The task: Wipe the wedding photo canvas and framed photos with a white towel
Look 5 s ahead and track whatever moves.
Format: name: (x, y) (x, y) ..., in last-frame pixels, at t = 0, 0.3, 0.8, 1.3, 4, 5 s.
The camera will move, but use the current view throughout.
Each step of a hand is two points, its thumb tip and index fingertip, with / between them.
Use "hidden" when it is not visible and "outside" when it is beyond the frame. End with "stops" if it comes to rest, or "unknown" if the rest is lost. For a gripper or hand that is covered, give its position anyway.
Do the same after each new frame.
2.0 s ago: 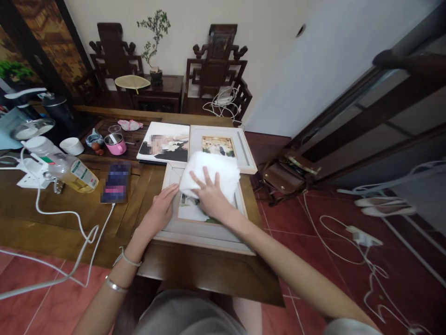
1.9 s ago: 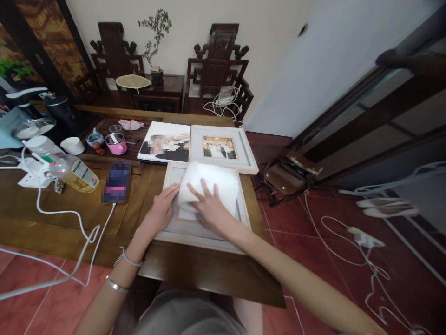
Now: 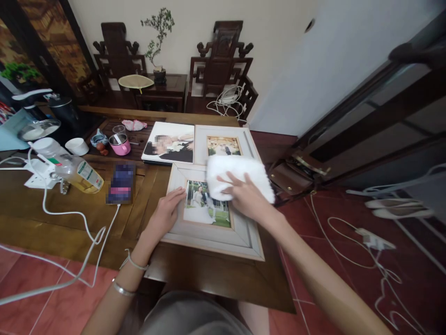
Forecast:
white towel: (238, 180) (255, 230) (271, 241) (254, 254) (254, 254) (247, 223)
framed wedding photo with green garden: (208, 205) (207, 204) (193, 216) (224, 153) (224, 145) (226, 145)
framed wedding photo with golden arch: (224, 147) (224, 147) (224, 147) hidden hidden (180, 213)
left hand: (173, 206)/(189, 195) (174, 201)/(176, 183) (155, 218)/(154, 216) (167, 157)/(167, 160) unknown
right hand: (240, 199)/(217, 194) (269, 259)/(238, 251) (292, 274)/(271, 275) (357, 222)/(293, 219) (252, 161)/(250, 157) unknown

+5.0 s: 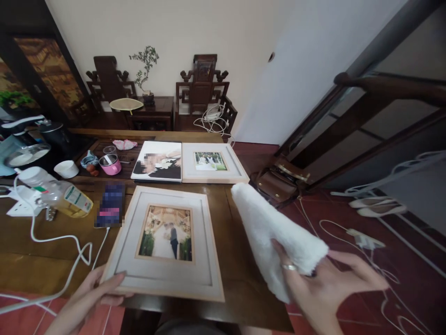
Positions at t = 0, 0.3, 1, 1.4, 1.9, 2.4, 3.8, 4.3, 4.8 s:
white towel: (235, 238) (233, 229) (227, 206) (231, 223) (227, 199) (234, 251) (228, 222) (229, 197) (238, 266)
framed wedding photo with golden arch: (167, 234) (176, 234) (194, 227) stops
left hand: (125, 276)/(121, 264) (137, 271)/(133, 257) (153, 230)/(170, 212) (156, 229)/(170, 211) (158, 225)/(175, 208) (160, 221)/(173, 204) (162, 219)/(173, 204) stops

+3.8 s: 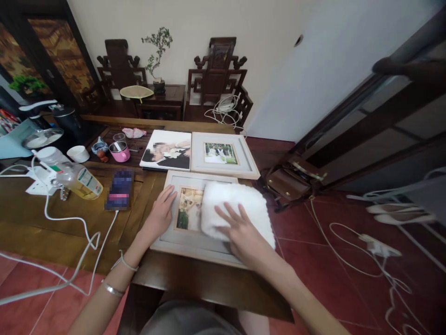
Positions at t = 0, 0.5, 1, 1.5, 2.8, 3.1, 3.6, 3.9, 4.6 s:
white towel: (236, 213) (238, 189) (242, 256) (233, 178) (235, 250) (231, 179) (236, 255) (229, 196) (220, 237)
right hand: (235, 241)/(213, 230) (241, 211)/(219, 200) (257, 295)/(218, 281) (233, 196)/(216, 187) (243, 285)/(212, 272) (230, 201)/(213, 189) (243, 291)/(213, 282) (226, 217)/(208, 205) (229, 270)/(197, 255)

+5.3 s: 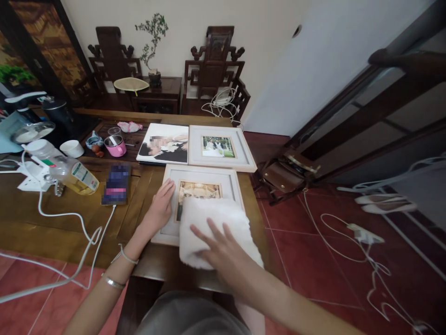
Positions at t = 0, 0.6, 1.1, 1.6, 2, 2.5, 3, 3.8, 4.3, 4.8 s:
white towel: (217, 234) (195, 182) (247, 225) (208, 168) (209, 174) (259, 230) (243, 175) (237, 178) (248, 246) (228, 172)
left hand: (167, 199)/(178, 185) (170, 193)/(173, 177) (170, 198)/(180, 186) stops
right hand: (220, 265)/(193, 256) (185, 202)/(175, 196) (240, 247)/(226, 249) (207, 186)/(191, 181) (214, 191)/(196, 187) (262, 259)/(229, 250) (243, 191)/(223, 181) (237, 199)/(220, 185) (246, 275)/(216, 263) (226, 192)/(210, 179)

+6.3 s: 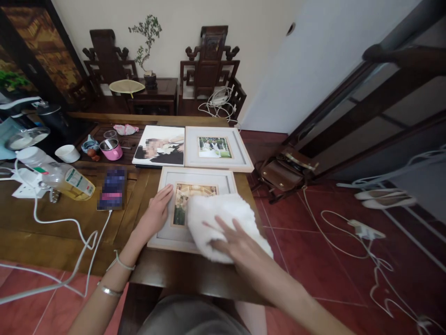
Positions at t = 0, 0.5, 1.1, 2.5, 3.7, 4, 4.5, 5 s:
white towel: (225, 227) (225, 198) (224, 177) (219, 242) (252, 193) (187, 174) (243, 190) (251, 217)
right hand: (234, 249)/(207, 247) (227, 221)/(205, 214) (221, 197)/(203, 186) (232, 278)/(195, 269) (267, 216)/(236, 200) (191, 188)/(174, 183) (251, 203)/(225, 195) (288, 243)/(246, 222)

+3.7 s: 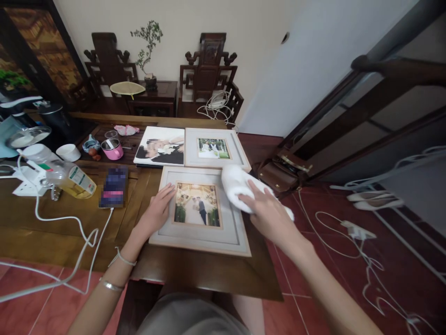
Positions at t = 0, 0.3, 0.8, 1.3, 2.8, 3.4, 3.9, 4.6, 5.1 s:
white towel: (249, 192) (187, 173) (241, 189) (249, 213) (233, 236) (223, 175) (216, 235) (220, 236) (209, 170)
right hand: (264, 213)/(235, 198) (191, 187)/(174, 182) (249, 201)/(224, 194) (283, 238)/(244, 218) (239, 266)/(204, 257) (223, 194)/(204, 183) (227, 267)/(193, 256) (229, 267)/(194, 261) (204, 190)/(188, 182)

